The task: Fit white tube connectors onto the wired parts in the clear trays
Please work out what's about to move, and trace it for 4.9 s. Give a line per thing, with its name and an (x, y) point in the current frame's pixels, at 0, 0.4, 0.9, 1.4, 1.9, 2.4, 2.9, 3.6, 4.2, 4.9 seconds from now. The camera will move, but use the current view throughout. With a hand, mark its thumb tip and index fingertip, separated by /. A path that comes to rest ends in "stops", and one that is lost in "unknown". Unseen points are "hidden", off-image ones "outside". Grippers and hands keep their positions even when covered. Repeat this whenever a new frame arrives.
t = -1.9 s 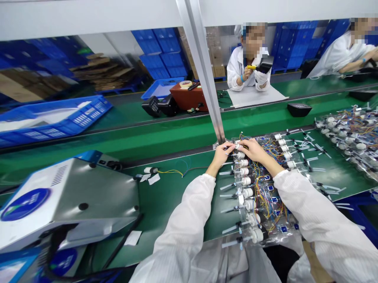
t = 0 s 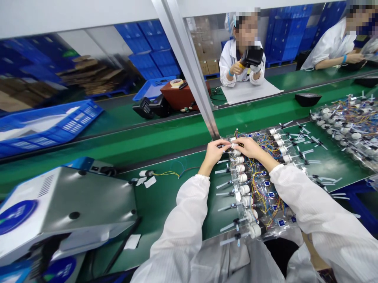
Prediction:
white cylindrical pump with wires: (235, 145) (235, 146) (232, 142) (232, 142) (232, 142) (234, 140) (235, 137) (234, 139) stops
left hand: (231, 146)/(229, 144) (231, 147)/(230, 145) (224, 142)/(228, 139) (213, 132)/(218, 137) (230, 142)/(232, 137) (228, 140)/(230, 139) stops
right hand: (234, 147)/(229, 144) (233, 148)/(230, 144) (268, 121)/(268, 122) unknown

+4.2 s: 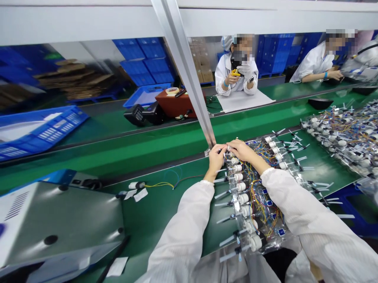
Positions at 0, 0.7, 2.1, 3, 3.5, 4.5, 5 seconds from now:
white cylindrical pump with yellow wires and tubes: (255, 242) (255, 242) (255, 242) (255, 242) (255, 242) outside outside
left hand: (227, 147)/(228, 147) (226, 148)/(226, 147) (225, 149)/(227, 147) (177, 175)/(193, 167) (203, 269)/(211, 274) outside unknown
right hand: (229, 149)/(225, 146) (229, 150)/(225, 146) (229, 150)/(224, 147) (231, 148)/(231, 147) (237, 162)/(232, 157) (269, 282)/(255, 270) (328, 260)/(310, 256)

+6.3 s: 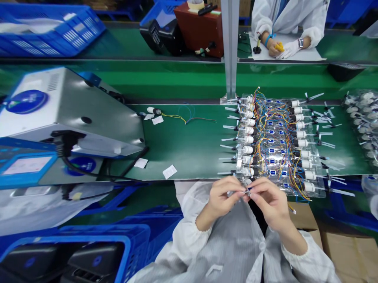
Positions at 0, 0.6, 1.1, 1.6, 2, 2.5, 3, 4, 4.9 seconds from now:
white cylindrical pump with yellow wires and tubes: (247, 171) (247, 171) (247, 171) (247, 171) (247, 171) (206, 221) (195, 215) (180, 220) (126, 212)
left hand: (243, 194)/(245, 191) (243, 192)/(246, 190) (244, 195)/(245, 193) (242, 201)/(244, 193) (235, 180)/(236, 176) outside/(136, 223) (106, 235)/(136, 210) unknown
right hand: (252, 195)/(250, 195) (252, 194)/(247, 197) (251, 196)/(247, 199) (253, 197)/(249, 198) (266, 193)/(261, 189) (279, 184)/(276, 176) (248, 173)/(243, 173) (264, 200)/(261, 201) (282, 154)/(280, 153)

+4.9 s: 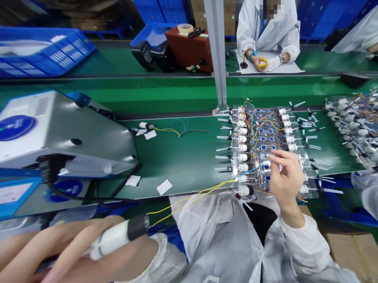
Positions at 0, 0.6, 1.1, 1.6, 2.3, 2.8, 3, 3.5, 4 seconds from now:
white cylindrical pump with yellow wires and tubes: (119, 236) (148, 206) (242, 192) (245, 180) stops
right hand: (273, 160)/(270, 160) (283, 154)/(282, 152) unknown

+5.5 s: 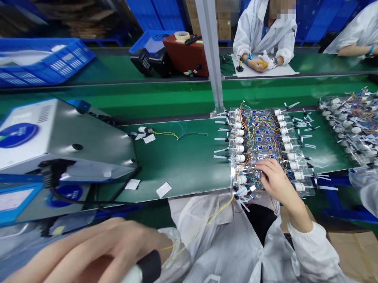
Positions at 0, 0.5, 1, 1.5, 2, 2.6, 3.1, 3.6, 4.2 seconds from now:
white cylindrical pump with yellow wires and tubes: (141, 272) (135, 228) (150, 196) (139, 193) (172, 188) (234, 197) (233, 200) (232, 196) (246, 169)
right hand: (262, 174)/(252, 168) (289, 161)/(291, 159) (338, 165)/(341, 165) (344, 153)/(352, 150) (316, 157)/(321, 151) (247, 202)/(245, 199) (244, 209)/(242, 208) (304, 179)/(306, 177) (305, 172)/(303, 171)

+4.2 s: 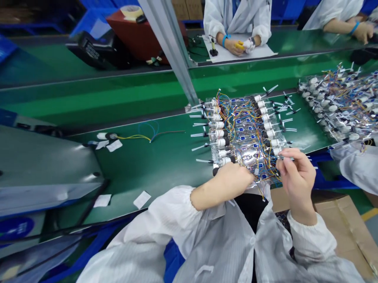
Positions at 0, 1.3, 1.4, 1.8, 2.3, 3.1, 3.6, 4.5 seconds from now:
white cylindrical pump with yellow wires and tubes: (226, 164) (229, 161) (229, 160) (229, 160) (226, 161) (227, 161) (227, 161) (213, 166)
left hand: (248, 181)/(246, 183) (234, 148)/(228, 158) (234, 147)/(228, 157) (234, 148)/(228, 157) (227, 142)/(223, 151) (244, 144)/(248, 145) (251, 136)/(240, 136) (213, 183)/(216, 183)
right hand: (285, 158)/(283, 157) (251, 161)/(251, 166) (254, 157)/(255, 165) (257, 150)/(260, 155) (279, 148)/(273, 139) (267, 152)/(268, 143) (283, 156)/(286, 153) (221, 188)/(217, 187)

